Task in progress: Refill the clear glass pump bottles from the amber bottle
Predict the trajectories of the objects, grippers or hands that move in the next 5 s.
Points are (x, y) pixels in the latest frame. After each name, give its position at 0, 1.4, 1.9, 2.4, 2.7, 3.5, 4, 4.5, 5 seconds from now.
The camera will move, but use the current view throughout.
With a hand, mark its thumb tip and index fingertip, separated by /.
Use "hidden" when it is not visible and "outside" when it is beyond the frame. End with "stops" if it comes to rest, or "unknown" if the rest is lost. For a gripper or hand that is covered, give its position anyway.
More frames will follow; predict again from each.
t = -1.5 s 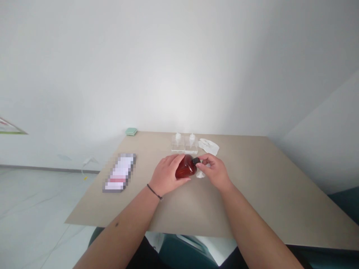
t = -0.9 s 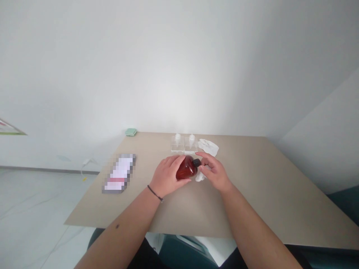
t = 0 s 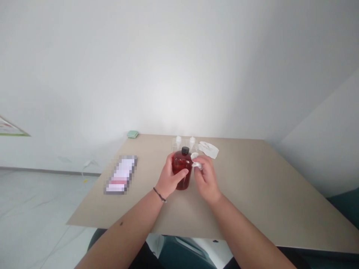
amber bottle with black cap: (182, 169) (185, 171) (180, 170) (177, 168) (176, 163) (172, 160) (174, 162) (172, 160) (174, 163)
small crumpled white tissue: (196, 161) hidden hidden (192, 168) (191, 168) (188, 170) (190, 167) (188, 173) (190, 171)
left hand: (186, 168)/(178, 153) (178, 162)/(176, 151) (183, 164)/(178, 152) (160, 163)/(174, 153) (174, 173)/(168, 149) (180, 170)/(165, 149) (177, 174)/(167, 151) (178, 172)/(163, 149) (180, 177)/(167, 151)
right hand: (198, 166)/(194, 159) (196, 155)/(184, 160) (193, 159)/(181, 159) (190, 157)/(176, 161) (189, 160)/(174, 162) (186, 162)/(182, 162) (189, 159)/(178, 160) (185, 163)/(179, 165) (186, 164)/(183, 164)

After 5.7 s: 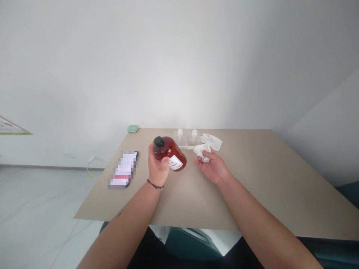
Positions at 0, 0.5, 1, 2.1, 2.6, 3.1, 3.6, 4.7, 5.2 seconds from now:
amber bottle with black cap: (170, 154) (168, 153) (166, 151) (159, 140) (165, 136) stops
small crumpled white tissue: (203, 152) (206, 161) (210, 164) (221, 157) stops
left hand: (169, 158)/(160, 142) (164, 154)/(158, 141) (163, 148)/(156, 140) (165, 138)/(153, 129) (170, 133)/(161, 126) (171, 135)/(162, 126) (172, 139)/(158, 130) (132, 181)/(118, 168) (132, 181)/(120, 169)
right hand: (202, 151)/(204, 146) (201, 152)/(203, 147) (205, 148)/(204, 150) (217, 144)/(223, 155) stops

